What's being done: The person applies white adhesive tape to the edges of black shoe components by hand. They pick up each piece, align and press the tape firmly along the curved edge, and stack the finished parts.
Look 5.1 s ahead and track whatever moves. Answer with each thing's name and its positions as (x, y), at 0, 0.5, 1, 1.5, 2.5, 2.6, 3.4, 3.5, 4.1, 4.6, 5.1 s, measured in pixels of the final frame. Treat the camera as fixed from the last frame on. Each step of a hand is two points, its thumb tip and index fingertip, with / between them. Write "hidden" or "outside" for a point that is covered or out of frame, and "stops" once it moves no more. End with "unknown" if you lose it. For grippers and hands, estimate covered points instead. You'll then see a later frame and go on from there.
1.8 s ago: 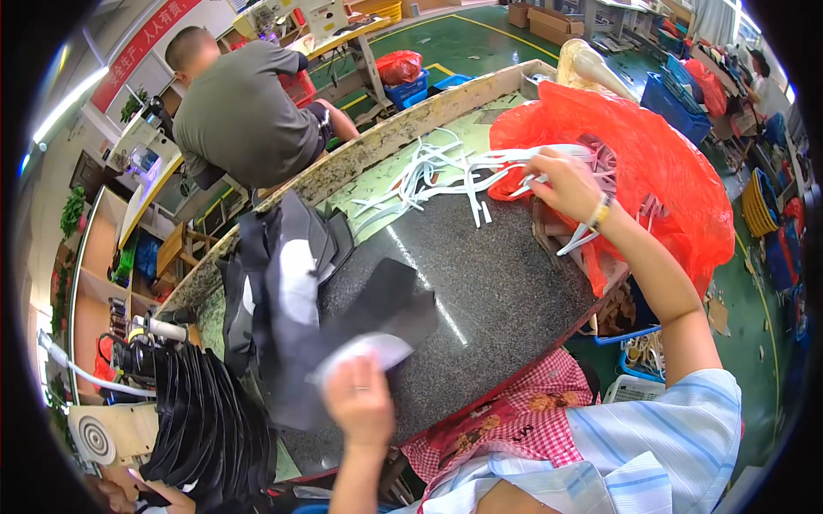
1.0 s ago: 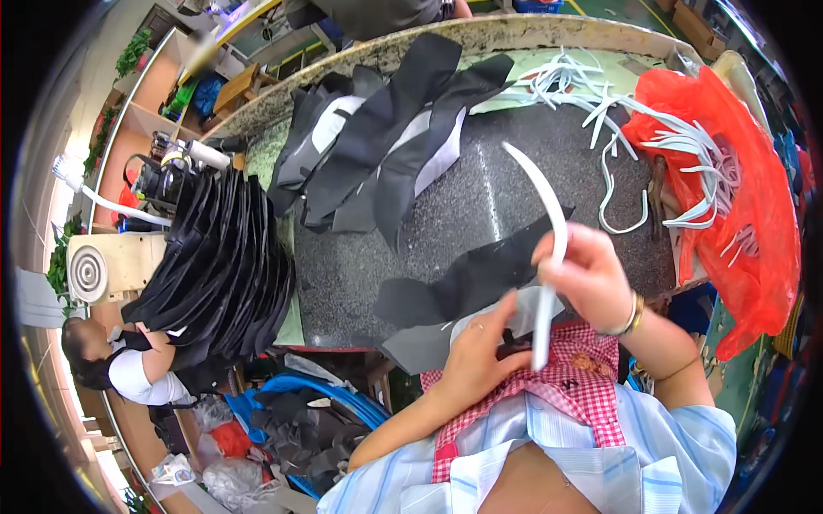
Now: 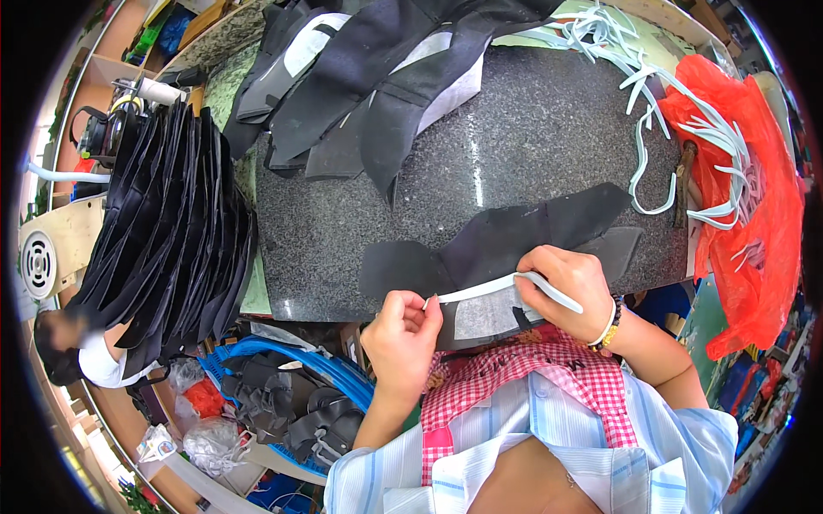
black and grey shoe upper: (495, 267) (495, 267) (490, 267) (501, 276) (495, 284) (492, 280) (497, 302) (498, 301) (506, 299) (499, 300) (256, 197)
white tape strip: (508, 280) (505, 281) (491, 284) (458, 290) (429, 291) (433, 289) hidden hidden hidden hidden hidden
left hand: (434, 303)/(424, 306) (511, 322)/(518, 286) (535, 307)/(527, 265) (546, 282)/(557, 256) (465, 329)/(474, 297) (463, 330)/(470, 300) (395, 290)/(379, 305) (397, 292)/(383, 307) (421, 311)/(412, 288) (496, 334)/(501, 312) (291, 228)/(268, 214)
right hand: (524, 278)/(530, 270) (583, 261)/(584, 246) (573, 244)/(587, 201) (598, 272)/(587, 245) (549, 306)/(519, 280) (518, 303)/(496, 269) (489, 348)/(469, 319) (490, 350)/(467, 319) (483, 338)/(448, 310) (540, 335)/(520, 310) (606, 245)/(602, 228)

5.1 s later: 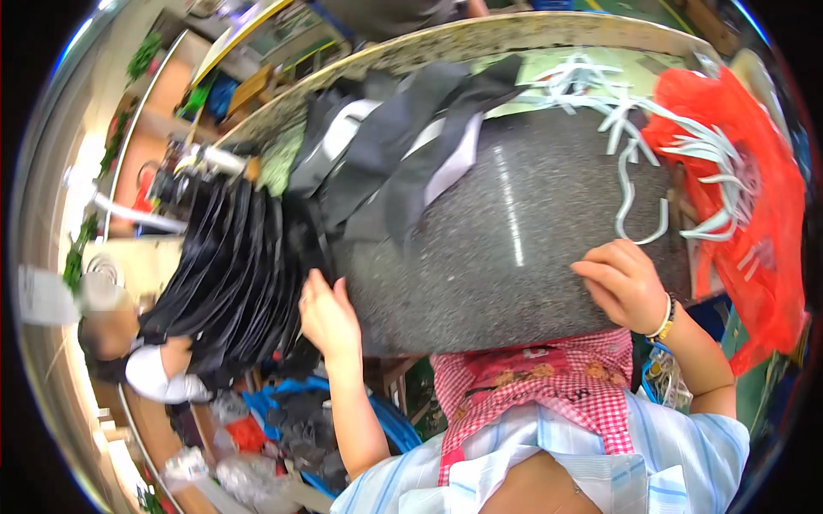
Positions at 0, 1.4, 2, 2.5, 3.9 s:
black and grey shoe upper: (306, 257) (313, 275) stops
black and grey shoe upper: (379, 141) (462, 232) (402, 165) (484, 198) (484, 198)
white tape strip: hidden (551, 260) (555, 251) (582, 288) (527, 330)
left hand: (334, 282)/(315, 271) (475, 248)/(476, 230) (436, 107)/(429, 81) (577, 258)/(582, 250) (457, 337)/(450, 333)
right hand: (593, 280)/(583, 265) (558, 309)/(541, 276) (559, 317)/(539, 281) (583, 323)/(557, 277) (541, 334)/(544, 329)

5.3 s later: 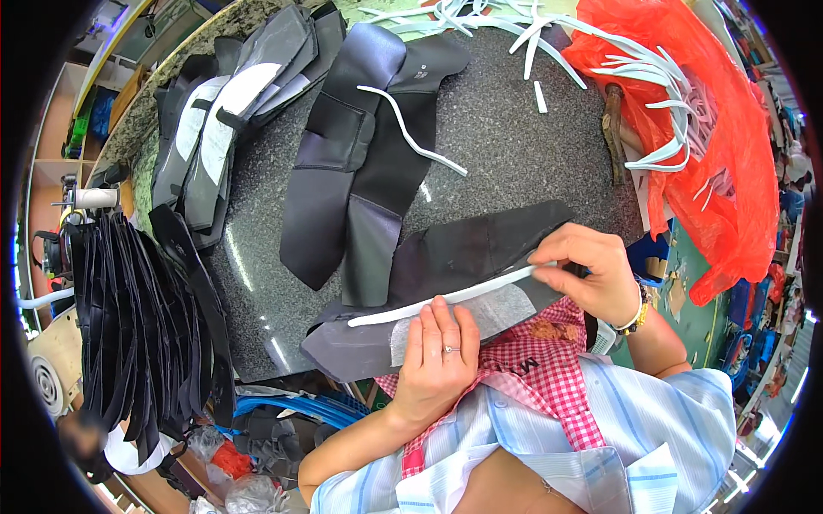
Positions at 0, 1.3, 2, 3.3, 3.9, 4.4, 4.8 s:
black and grey shoe upper: (444, 296) (458, 322) (450, 313) (426, 327) (430, 324) (377, 330) (195, 312)
white tape strip: (447, 299) (402, 318) (393, 327) hidden hidden hidden hidden
left hand: (454, 332)/(454, 304) (496, 296)/(502, 265) (478, 341)/(483, 314) (328, 311)/(320, 327) (408, 356)/(393, 320) (388, 357)/(386, 339) (403, 220)/(346, 179)
right hand: (540, 276)/(535, 260) (563, 238)/(545, 205) (520, 320)/(486, 282) (440, 352)/(399, 328) (490, 348)/(460, 328) (524, 207)/(499, 175) (427, 142)/(435, 131)

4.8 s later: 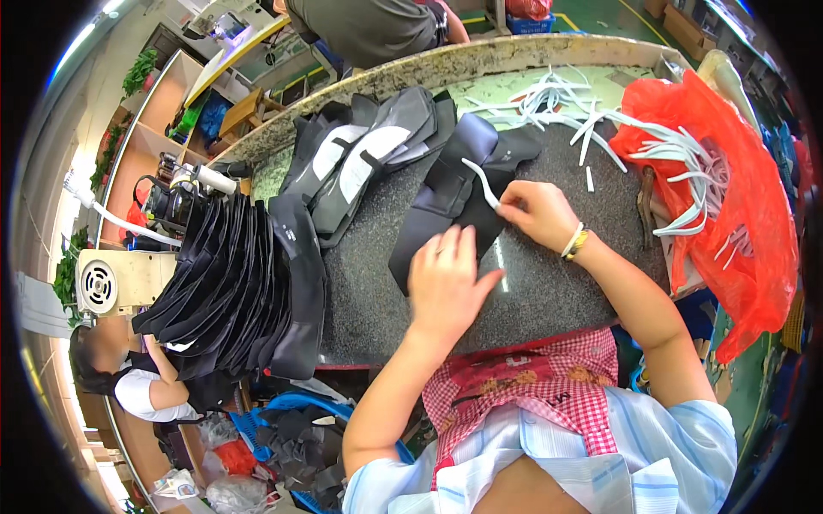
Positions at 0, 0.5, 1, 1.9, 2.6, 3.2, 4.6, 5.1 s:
black and grey shoe upper: (457, 206) (515, 283) (516, 282) (497, 296) stops
short white tape strip: (489, 193) (649, 201) (561, 270) (485, 320) (481, 309) stops
tangle of white tape strips: (550, 103) (550, 103) (550, 103) (550, 103) (550, 103) (550, 103) (544, 101) (513, 120)
left hand: (481, 258)/(447, 221) (505, 303)/(514, 284) (508, 312)/(513, 293) (443, 330)/(435, 328) (507, 347)/(490, 329) (510, 344)/(518, 311) (529, 339)/(531, 309) (529, 337)/(532, 310)
right hand: (505, 208)/(512, 201) (664, 223)/(652, 216) (590, 287)/(579, 287) (521, 321)/(520, 309) (517, 312)/(523, 297) (551, 259)/(562, 250) (565, 117)/(561, 118) (489, 113)/(482, 108)

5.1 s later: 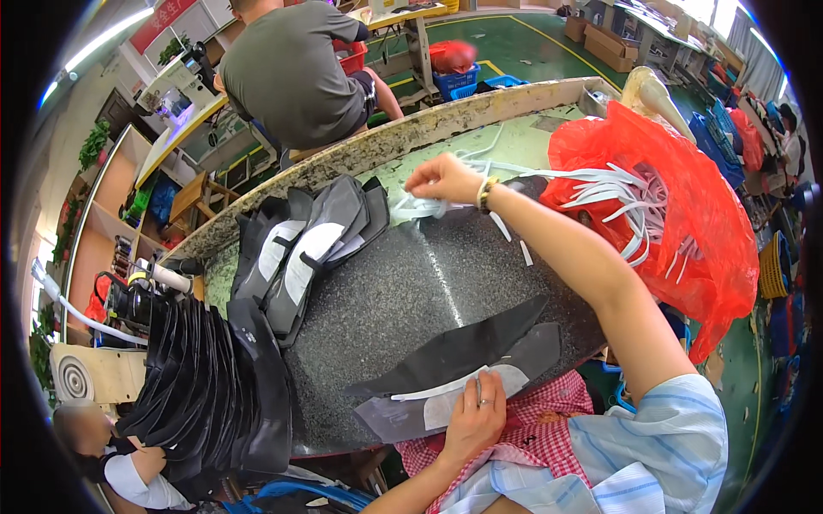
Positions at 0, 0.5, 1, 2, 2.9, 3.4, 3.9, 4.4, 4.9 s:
black and grey shoe upper: (457, 375) (457, 375) (457, 375) (457, 375) (442, 390) (448, 382) stops
short white tape strip: (441, 388) (443, 386) (435, 392) (423, 395) hidden hidden hidden hidden hidden
white tape strip: hidden (444, 305) (444, 305) (444, 305) (441, 319) (520, 373) (467, 395) (458, 391) (464, 387)
tangle of white tape strips: (444, 193) (475, 223) stops
left hand: (495, 398)/(492, 373) (496, 399)/(495, 372) (490, 407)/(493, 385) (488, 408)/(491, 393) (505, 400)/(483, 377) (482, 414)/(470, 381) (410, 422)/(412, 421) (464, 420)/(451, 414) (488, 412)/(479, 374)
right hand: (419, 189)/(413, 184) (522, 90)/(507, 78) (490, 383)/(483, 372) (462, 395)/(461, 388) (472, 335)/(463, 323) (491, 393)/(486, 382) (482, 391)/(480, 377) (477, 380)/(485, 363) (516, 342)/(515, 334)

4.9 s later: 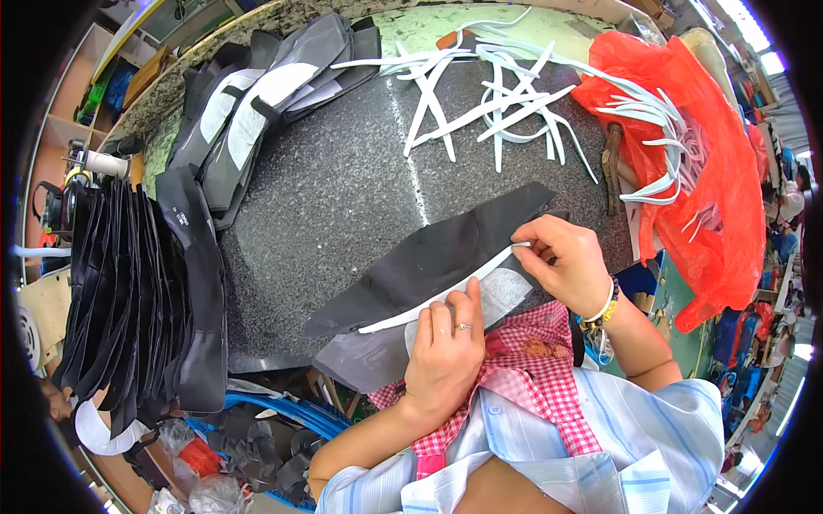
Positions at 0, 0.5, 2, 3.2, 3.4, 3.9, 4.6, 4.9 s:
black and grey shoe upper: (431, 289) (425, 284) (432, 291) (448, 301) (449, 302) (444, 303) (183, 299) (194, 276)
white tape strip: (447, 296) (443, 291) (374, 303) hidden hidden hidden hidden hidden
left hand: (470, 330)/(468, 282) (484, 288)/(471, 234) (416, 344)/(418, 310) (340, 304)/(325, 317) (335, 298)/(322, 305) (422, 350)/(408, 312) (208, 316)/(190, 300) (273, 133)/(250, 97)
right hand: (519, 250)/(521, 240) (535, 243)/(529, 227) (505, 308)/(471, 285) (435, 352)/(411, 325) (439, 361)/(391, 322) (491, 334)/(456, 317) (504, 160)/(492, 130) (477, 92)/(480, 84)

